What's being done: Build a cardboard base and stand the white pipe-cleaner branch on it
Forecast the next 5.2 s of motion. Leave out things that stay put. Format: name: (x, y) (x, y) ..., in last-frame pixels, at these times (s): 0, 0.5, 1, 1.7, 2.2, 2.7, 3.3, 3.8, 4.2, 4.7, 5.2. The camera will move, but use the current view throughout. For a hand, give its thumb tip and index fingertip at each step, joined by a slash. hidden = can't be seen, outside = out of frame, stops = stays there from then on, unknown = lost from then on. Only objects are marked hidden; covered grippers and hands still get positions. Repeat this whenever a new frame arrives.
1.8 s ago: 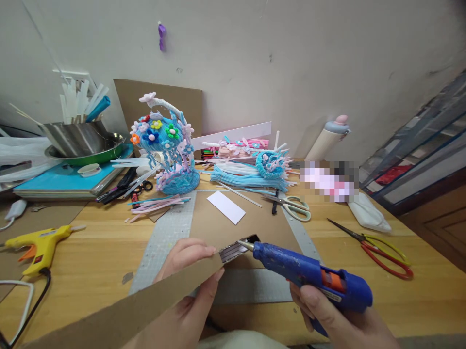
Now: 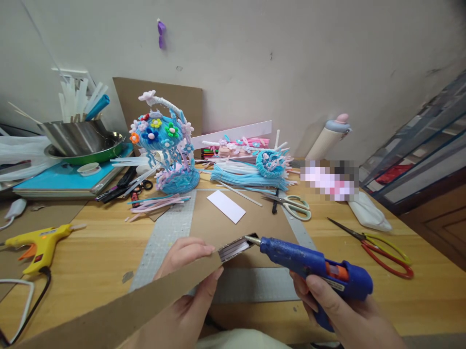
blue hot glue gun: (317, 268) (322, 267) (319, 264) (318, 261) (316, 258) (311, 256) (310, 254) (321, 270) (319, 271) (321, 270) (322, 267)
left hand: (209, 267)/(212, 253) (209, 267)/(212, 254) (208, 268)/(211, 253) (206, 266)/(208, 250) (204, 267)/(206, 251) (202, 265)/(203, 252) stops
right hand: (301, 272)/(297, 276) (301, 273)/(305, 293) (300, 268)/(302, 287) (300, 264)/(304, 285) (300, 260)/(304, 282) (298, 258)/(307, 283) (298, 256)/(304, 279) (312, 272)/(295, 269) (306, 273)/(303, 297) (305, 273)/(309, 302) (305, 269)/(307, 294)

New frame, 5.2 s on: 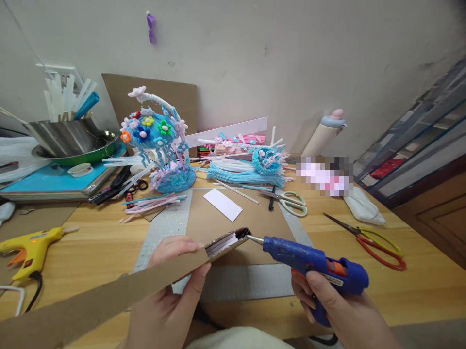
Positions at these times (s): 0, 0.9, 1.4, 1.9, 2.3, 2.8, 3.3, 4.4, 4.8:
blue hot glue gun: (317, 263) (318, 261) (314, 258) (315, 256) (311, 254) (311, 254) (311, 255) (287, 223) (279, 225)
round cardboard base with rim strip: (207, 253) (206, 253) (206, 252) (206, 252) (205, 252) (205, 252) (204, 253) (201, 246) (192, 248)
left hand: (196, 264)/(196, 249) (195, 264)/(193, 248) (196, 263)/(194, 247) (193, 265)/(192, 247) (193, 264)/(190, 246) (193, 262)/(191, 245) (192, 263)/(190, 246) (178, 245)/(163, 237) (163, 248)/(152, 248)
right hand: (301, 266)/(303, 291) (306, 264)/(294, 269) (299, 260)/(302, 285) (299, 258)/(307, 284) (297, 257)/(307, 283) (296, 257)/(305, 282) (298, 257)/(300, 282) (284, 215)/(278, 219) (276, 216)/(269, 230)

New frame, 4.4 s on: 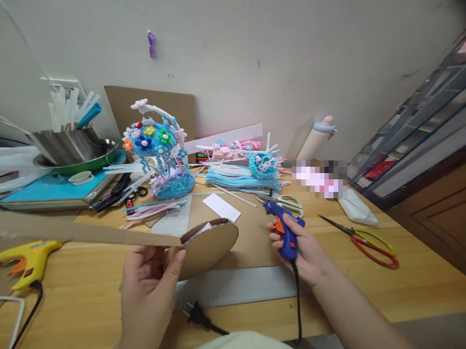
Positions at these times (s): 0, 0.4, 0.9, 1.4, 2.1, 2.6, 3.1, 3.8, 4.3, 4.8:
round cardboard base with rim strip: (202, 249) (194, 252) (192, 257) (219, 261) (222, 267) stops
left hand: (180, 249)/(165, 241) (165, 252)/(155, 252) (163, 261)/(152, 259) (189, 261)/(177, 254) (187, 252)/(191, 237) (192, 247)/(199, 237) (188, 246)/(194, 236) (201, 248)/(207, 243) (205, 251)/(218, 249) (193, 260)/(203, 258)
right hand: (281, 218)/(275, 222) (274, 219)/(267, 232) (271, 214)/(282, 227) (248, 251)/(243, 224) (241, 262)/(230, 245) (236, 259)/(227, 249) (238, 259)/(229, 250) (236, 262)/(226, 253) (236, 259)/(224, 254) (238, 258)/(227, 250)

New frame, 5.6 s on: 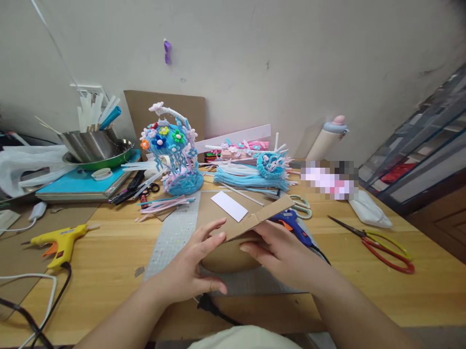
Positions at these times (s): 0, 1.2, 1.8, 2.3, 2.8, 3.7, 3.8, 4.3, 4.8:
round cardboard base with rim strip: (230, 253) (236, 248) (238, 246) (244, 244) (245, 245) (243, 256) stops
scissors with pale green handles: (298, 206) (298, 206) (298, 206) (296, 203) (333, 230) (297, 268) (296, 265) stops
left hand: (225, 292)/(228, 235) (227, 259)/(234, 228) (226, 256)/(234, 226) (225, 254)/(235, 228) (229, 261)/(238, 230) (236, 265)/(254, 247) (237, 264)/(254, 245) (238, 261)/(255, 243) (239, 262)/(257, 242)
right hand: (246, 245)/(231, 227) (248, 237)/(237, 224) (252, 237)/(242, 222) (297, 209)/(289, 202) (323, 226)/(323, 226) (295, 287)/(308, 281) (299, 282)/(309, 278) (307, 277)/(315, 277) (309, 276)/(314, 274)

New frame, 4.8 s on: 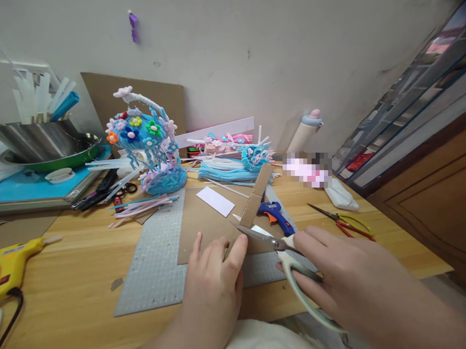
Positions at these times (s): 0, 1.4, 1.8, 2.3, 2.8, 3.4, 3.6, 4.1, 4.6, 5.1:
round cardboard base with rim strip: (233, 252) (221, 251) (214, 248) (213, 251) (216, 250) (217, 247) (217, 246) (217, 246) (220, 239) (218, 240)
scissors with pale green handles: (287, 255) (297, 207) stops
left hand: (227, 260)/(244, 238) (195, 263)/(201, 229) (198, 253)/(205, 245) (197, 254)/(202, 251) (203, 256)/(210, 250) (198, 253)/(211, 248) (205, 251)/(210, 243) (211, 249)/(215, 240) (216, 244)/(219, 229) (190, 277)/(209, 218)
right hand: (297, 266)/(301, 264) (253, 237)/(247, 209) (224, 257)/(216, 243) (222, 258)/(214, 246) (224, 258)/(215, 247) (226, 251)/(218, 240) (226, 252)/(219, 240) (229, 252)/(222, 241) (227, 247)/(221, 238) (227, 237)/(220, 228)

